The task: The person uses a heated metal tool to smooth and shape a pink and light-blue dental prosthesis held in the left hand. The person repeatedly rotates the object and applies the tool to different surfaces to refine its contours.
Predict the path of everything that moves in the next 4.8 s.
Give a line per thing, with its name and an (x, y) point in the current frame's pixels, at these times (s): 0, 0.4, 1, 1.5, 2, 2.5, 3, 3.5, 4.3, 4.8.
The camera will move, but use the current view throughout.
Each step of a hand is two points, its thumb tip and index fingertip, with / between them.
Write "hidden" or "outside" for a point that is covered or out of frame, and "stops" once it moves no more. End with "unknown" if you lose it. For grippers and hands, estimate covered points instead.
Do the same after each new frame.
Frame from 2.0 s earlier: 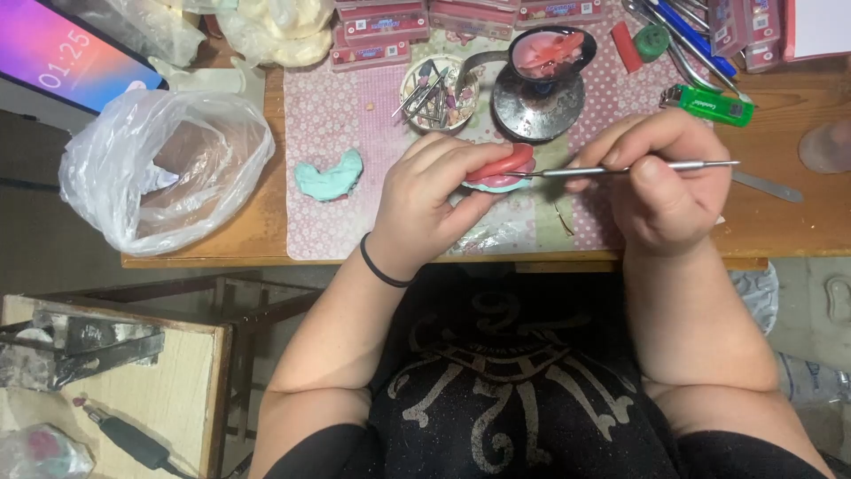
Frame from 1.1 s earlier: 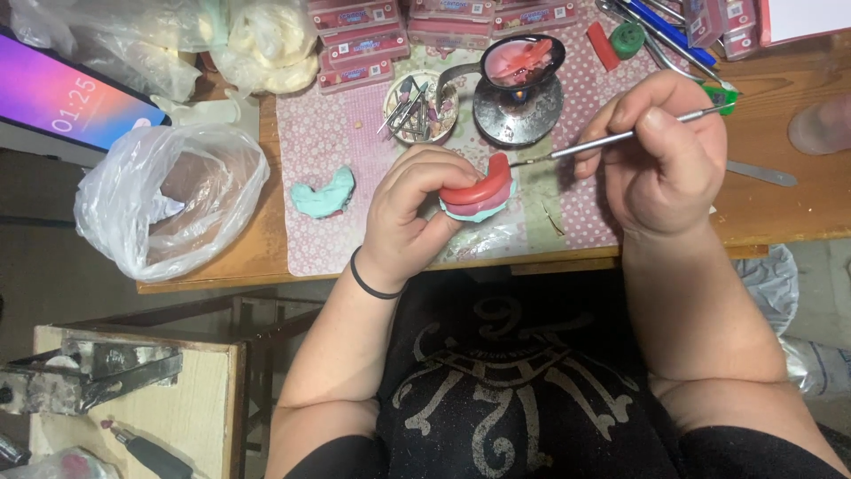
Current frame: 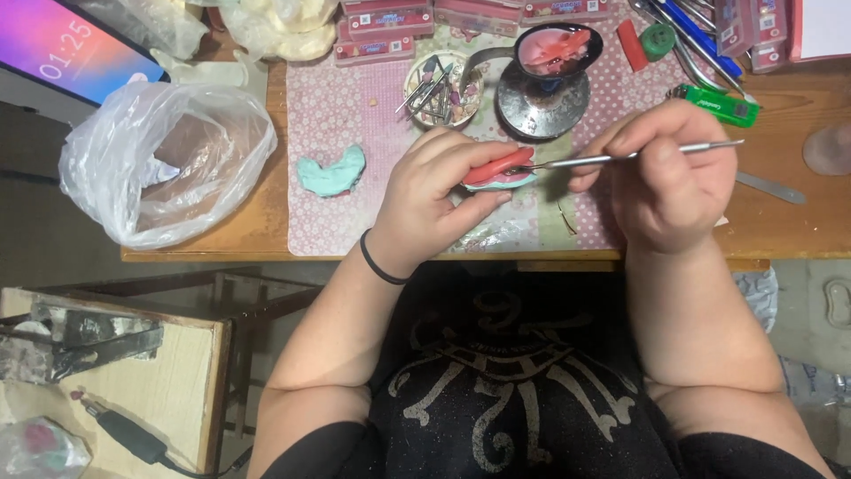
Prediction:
double-ended metal wax tool: (628, 156) (627, 163) (655, 149) (687, 78) (688, 108) (627, 163) (692, 79) (692, 89) (600, 190) (678, 91)
left hand: (510, 193)/(517, 148) (512, 197)/(514, 152) (510, 193)/(508, 159) (509, 192)/(506, 154) (513, 193)/(512, 151) (510, 198)/(514, 160) (512, 197)/(510, 158) (513, 193)/(514, 160) stops
right hand: (647, 146)/(619, 149) (644, 156)/(618, 160) (683, 132)/(657, 141) (728, 60)/(683, 64) (725, 85)/(679, 99) (643, 149)/(623, 154) (738, 59)/(693, 64) (727, 69)/(691, 75) (617, 185)/(591, 183) (717, 74)/(677, 77)

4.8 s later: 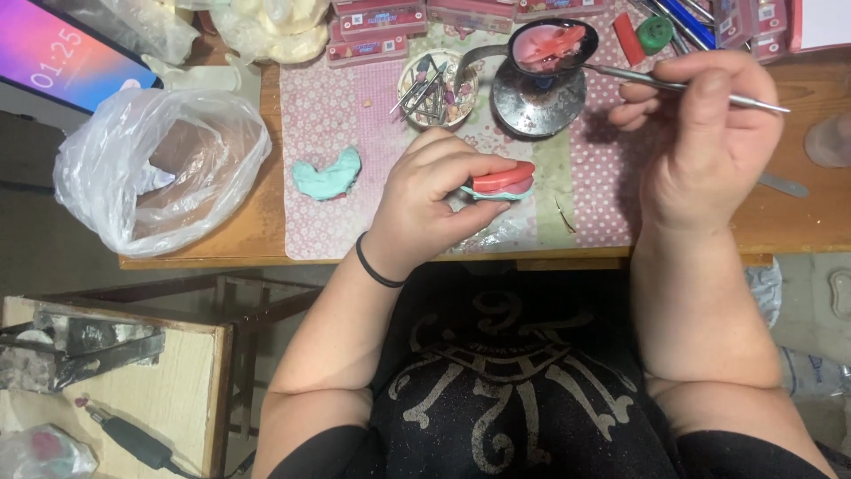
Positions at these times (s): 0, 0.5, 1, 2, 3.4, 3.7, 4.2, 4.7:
pink wax denture on light-blue cast: (501, 182) (502, 184) (501, 192) (502, 190) (507, 197) (517, 188) (463, 151) (477, 119)
double-ended metal wax tool: (674, 87) (642, 159) (604, 212) (580, 222) (597, 129) (609, 169) (709, 98) (679, 66)
left hand: (512, 201)/(512, 165) (511, 200)/(509, 171) (512, 208)/(519, 178) (512, 209)/(512, 175) (500, 209)/(499, 177) (509, 246)/(496, 121) (481, 205)/(441, 90) (494, 157)/(461, 62)
right hand: (713, 69)/(673, 73) (669, 148)/(629, 152) (620, 202)/(591, 211) (600, 229)/(569, 228) (528, 239)/(569, 203) (549, 225)/(573, 223) (707, 100)/(692, 45) (702, 44)/(682, 50)

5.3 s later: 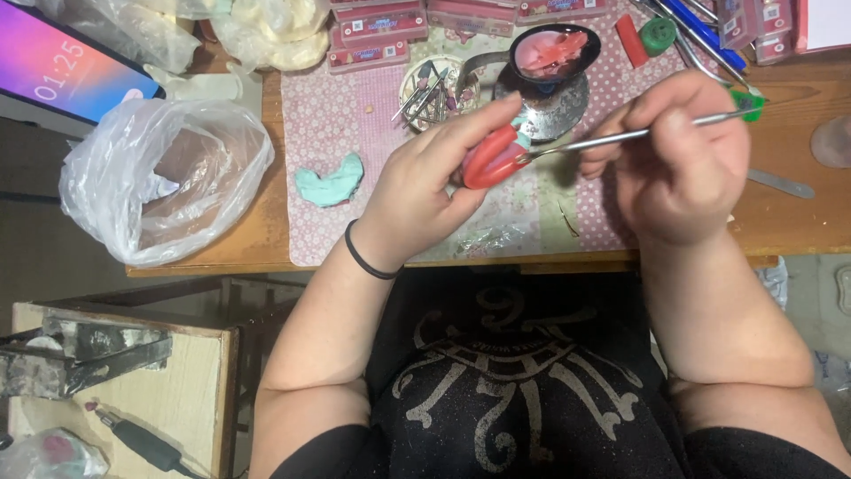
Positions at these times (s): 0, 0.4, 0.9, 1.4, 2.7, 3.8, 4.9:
double-ended metal wax tool: (636, 134) (617, 153) (693, 65) (692, 89) (680, 68) (615, 145) (689, 117)
left hand: (493, 168)/(509, 109) (491, 166)/(523, 121) (498, 173)/(492, 93) (491, 161)/(508, 118) (498, 175)/(502, 113) (500, 175)/(507, 126) (502, 186)/(489, 116)
right hand: (659, 115)/(634, 124) (617, 147)/(605, 146) (725, 42)/(696, 52) (712, 62)/(683, 77) (706, 44)/(683, 53) (624, 133)/(608, 132) (702, 96)/(672, 102)

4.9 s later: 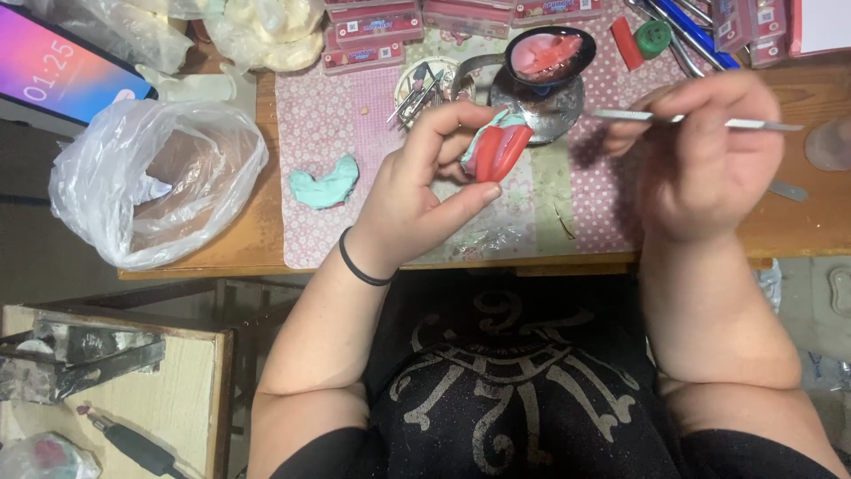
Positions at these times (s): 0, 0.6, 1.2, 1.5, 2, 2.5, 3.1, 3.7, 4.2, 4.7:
pink wax denture on light-blue cast: (496, 148) (492, 153) (489, 158) (485, 159) (484, 160) (481, 157) (478, 164) (477, 169) (467, 156) (483, 162)
double-ended metal wax tool: (685, 120) (682, 133) (678, 85) (687, 89) (587, 198) (695, 104) (671, 113) (585, 186) (676, 81) (637, 137)
left hand: (497, 189)/(485, 118) (497, 194)/(481, 131) (501, 213)/(476, 115) (503, 211)/(481, 101) (503, 206)/(492, 102) (504, 200)/(492, 103) (507, 186)/(493, 108) (495, 166)/(495, 115) (506, 196)/(474, 102) (496, 181)/(491, 114)
right hand: (698, 100)/(668, 105) (677, 124)/(659, 114) (697, 67)/(675, 69) (716, 72)/(687, 69) (585, 202)/(567, 194) (715, 80)/(684, 83) (688, 94)/(655, 102) (582, 191)/(571, 182) (699, 58)/(679, 64) (649, 129)/(631, 127)

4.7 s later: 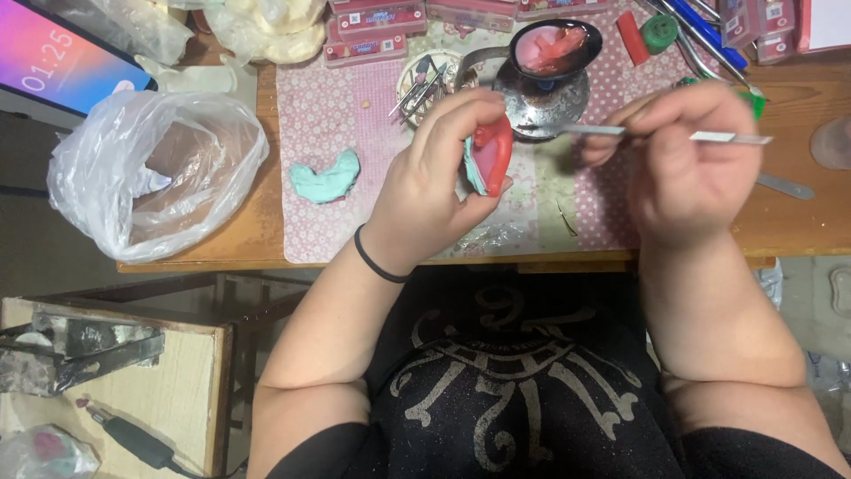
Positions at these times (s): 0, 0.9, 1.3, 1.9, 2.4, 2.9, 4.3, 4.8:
pink wax denture on light-blue cast: (488, 157) (486, 156) (485, 154) (484, 153) (484, 151) (485, 156) (482, 154) (461, 140)
double-ended metal wax tool: (645, 133) (685, 79) (663, 123) (620, 175) (680, 82) (598, 178) (601, 195) (701, 98)
left hand: (500, 177)/(497, 109) (500, 164)/(491, 112) (487, 157)/(492, 106) (452, 154)/(490, 111) (495, 150)/(486, 107) (467, 136)/(492, 108) (476, 144)/(488, 102) (510, 181)/(459, 84)
right hand: (657, 125)/(639, 123) (712, 59)/(689, 63) (671, 113)/(648, 113) (606, 179)/(598, 165) (701, 66)/(682, 66) (599, 185)/(589, 171) (599, 202)/(582, 194) (718, 84)/(706, 82)

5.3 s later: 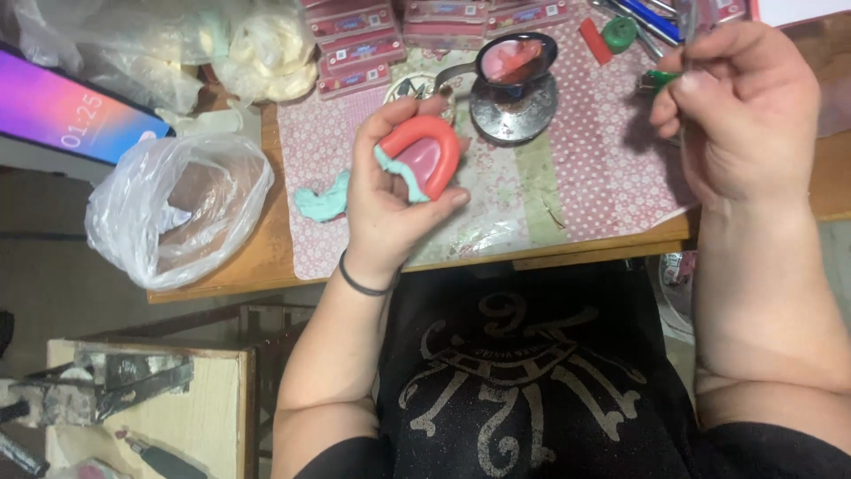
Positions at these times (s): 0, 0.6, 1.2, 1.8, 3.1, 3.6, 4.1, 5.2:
pink wax denture on light-blue cast: (419, 158) (483, 173) (475, 213) (443, 187) (443, 214) (444, 221) (445, 219) (442, 214)
double-ended metal wax tool: (689, 73) (594, 64) (642, 100) (613, 127) stops
flat steel scalpel: (758, 160) (758, 160) (758, 160) (704, 146) (503, 209) stops
round metal spirit burner: (513, 108) (516, 103) (530, 138) stops
left hand: (463, 194)/(416, 107) (521, 208)/(487, 131) (514, 250)/(480, 172) (475, 231)/(432, 155) (469, 250)/(432, 161) (472, 248)/(446, 183) (475, 248)/(455, 186) (468, 247)/(443, 178)
right hand: (671, 76)/(695, 53) (581, 59)/(581, 44) (641, 109)/(637, 92) (734, 143)/(734, 134) (478, 240)/(526, 218) (478, 243)/(528, 217) (481, 243)/(528, 214) (479, 239)/(527, 225)

